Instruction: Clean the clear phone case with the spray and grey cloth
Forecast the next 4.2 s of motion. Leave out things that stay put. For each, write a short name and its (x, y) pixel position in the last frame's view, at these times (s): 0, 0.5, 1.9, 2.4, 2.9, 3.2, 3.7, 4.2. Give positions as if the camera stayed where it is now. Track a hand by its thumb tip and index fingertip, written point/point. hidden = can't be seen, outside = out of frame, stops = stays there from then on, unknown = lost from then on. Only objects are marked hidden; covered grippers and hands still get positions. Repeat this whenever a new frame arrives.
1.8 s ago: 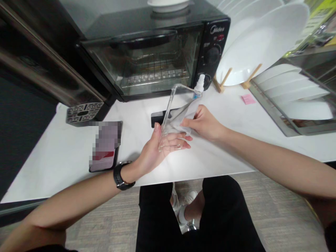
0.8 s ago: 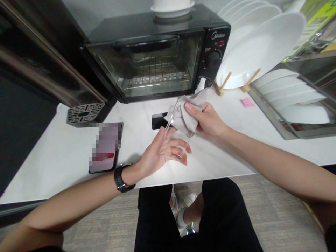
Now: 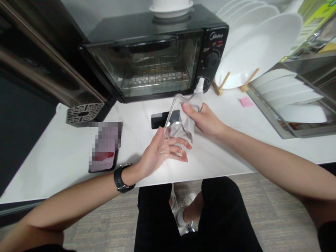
clear phone case: (179, 126) (179, 124) (162, 126) (158, 125) (169, 121) (171, 125) (182, 134) (182, 127)
grey cloth: (188, 115) (187, 115) (181, 132) (179, 132) (183, 123) (185, 121) (189, 114) (191, 107)
left hand: (159, 130)/(182, 138) (159, 129)/(182, 128) (150, 128)/(157, 126) (161, 127)/(157, 112) (177, 140)/(161, 113) (177, 139)/(162, 115) (178, 142)/(170, 117) (174, 138)/(166, 116)
right hand: (188, 110)/(181, 112) (187, 114)/(181, 117) (187, 143)/(179, 139) (191, 132)/(190, 135) (182, 119)/(179, 126) (183, 119)/(180, 126) (187, 110)/(180, 106) (189, 108)/(183, 104)

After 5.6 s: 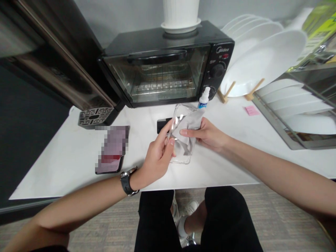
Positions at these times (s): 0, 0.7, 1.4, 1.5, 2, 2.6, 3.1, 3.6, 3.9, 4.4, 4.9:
clear phone case: (183, 134) (179, 133) (178, 131) (177, 131) (182, 135) (176, 129) (179, 130) (177, 129) (179, 130) (181, 131) (187, 135)
grey cloth: (187, 130) (191, 126) (191, 124) (188, 124) (187, 134) (188, 120) (186, 129) (183, 128) (184, 133) (184, 136) (190, 123)
left hand: (175, 143)/(171, 123) (173, 139)/(171, 121) (171, 138)/(169, 120) (172, 138)/(170, 120) (177, 141)/(177, 124) (171, 137)/(168, 122) (173, 138)/(170, 121) (178, 139)/(169, 120) (175, 140)/(170, 122) (188, 146)/(176, 118) (187, 154)/(180, 127)
right hand: (186, 134)/(181, 129) (193, 116)/(183, 115) (197, 113)/(185, 114) (192, 120)/(183, 119) (185, 135)/(180, 132) (194, 116)/(187, 116) (189, 123)/(183, 125) (187, 129)/(183, 127) (187, 134)/(182, 132) (184, 137)/(180, 135) (196, 116)/(191, 116)

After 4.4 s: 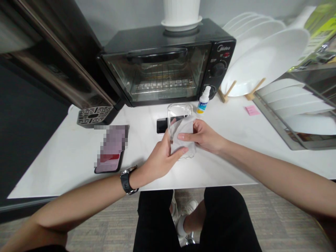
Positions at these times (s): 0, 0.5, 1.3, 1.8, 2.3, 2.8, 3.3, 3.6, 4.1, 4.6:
clear phone case: (181, 131) (186, 134) (179, 130) (174, 117) (167, 126) (180, 136) (178, 131) (173, 129) (173, 130) (186, 150)
grey cloth: (184, 135) (190, 122) (189, 121) (190, 113) (184, 132) (191, 140) (196, 138) (192, 136) (191, 134) (191, 150)
left hand: (187, 146)/(176, 118) (187, 154)/(179, 126) (162, 137)/(165, 119) (166, 137)/(167, 123) (158, 131)/(157, 119) (169, 138)/(168, 126) (162, 133)/(162, 123) (159, 133)/(156, 123) (162, 132)/(159, 123) (177, 143)/(177, 131)
right hand: (184, 137)/(179, 134) (196, 115)/(191, 115) (194, 114)/(192, 109) (200, 109)/(198, 108) (189, 126)/(185, 127) (190, 118)/(182, 116) (193, 119)/(194, 100) (189, 123)/(197, 110) (193, 121)/(186, 120) (186, 138)/(178, 129)

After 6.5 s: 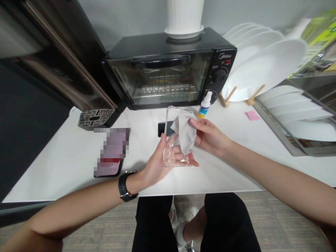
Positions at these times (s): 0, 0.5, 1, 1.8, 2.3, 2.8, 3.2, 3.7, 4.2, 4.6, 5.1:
clear phone case: (178, 137) (180, 140) (183, 141) (183, 145) (183, 142) (181, 142) (181, 142) (180, 141) (185, 144) (184, 144) (182, 142)
grey cloth: (185, 131) (196, 122) (192, 126) (195, 123) (193, 125) (191, 130) (192, 128) (188, 128) (191, 131) stops
left hand: (164, 137)/(188, 140) (166, 138)/(186, 132) (169, 141)/(187, 134) (170, 140)/(191, 138) (169, 138)/(190, 138) (170, 139)/(194, 145) (170, 140)/(188, 137) (169, 142)/(178, 133) (174, 142)/(190, 139) (173, 143)/(198, 167) (172, 143)/(196, 150)
right hand: (195, 122)/(185, 121) (208, 113)/(198, 105) (207, 113)/(190, 109) (201, 121)/(197, 101) (200, 123)/(193, 111) (193, 125)/(188, 118) (195, 126)/(189, 111) (193, 128)/(187, 133) (194, 125)/(187, 125) (195, 124)/(189, 128) (194, 133)/(184, 132)

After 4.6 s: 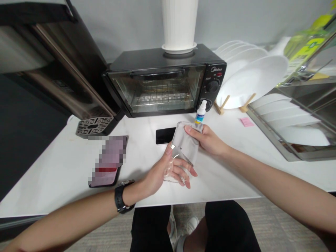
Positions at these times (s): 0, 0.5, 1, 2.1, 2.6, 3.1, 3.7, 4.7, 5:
clear phone case: (181, 152) (178, 150) (180, 152) (184, 160) (187, 168) (174, 155) (173, 153) (175, 150) (178, 150)
grey cloth: (187, 140) (186, 139) (187, 144) (188, 144) (182, 148) (178, 148) (182, 151) (182, 147) (182, 146)
left hand: (170, 151)/(195, 175) (169, 151)/(193, 157) (168, 151)/(192, 162) (176, 152)/(180, 137) (172, 148)/(177, 135) (155, 139)/(161, 127) (154, 139)/(160, 128) (156, 140)/(165, 130) (157, 140)/(164, 130)
right hand: (191, 132)/(186, 136) (189, 140)/(181, 140) (187, 148)/(177, 146) (186, 141)/(182, 141) (184, 152)/(178, 150) (183, 153)/(183, 156) (183, 153)/(179, 157) (183, 148)/(178, 145) (184, 145)/(184, 153)

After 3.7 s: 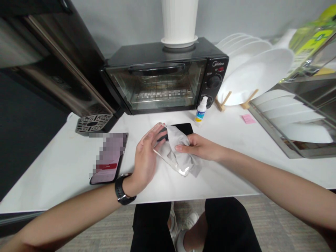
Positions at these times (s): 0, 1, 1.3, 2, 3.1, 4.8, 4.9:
clear phone case: (173, 150) (175, 147) (178, 147) (170, 132) (170, 125) (170, 130) (171, 131)
grey cloth: (182, 148) (182, 144) (182, 143) (189, 133) (192, 118) (182, 134) (181, 134)
left hand: (154, 136)/(160, 124) (156, 137)/(165, 127) (157, 137)/(164, 126) (150, 135)/(155, 125) (162, 139)/(164, 132) (168, 143)/(169, 134) (168, 142)/(170, 134)
right hand: (183, 150)/(179, 155) (183, 145)/(178, 142) (184, 142)/(184, 150) (189, 129)/(184, 133) (196, 122)/(192, 124) (186, 138)/(189, 142) (186, 137)/(185, 144)

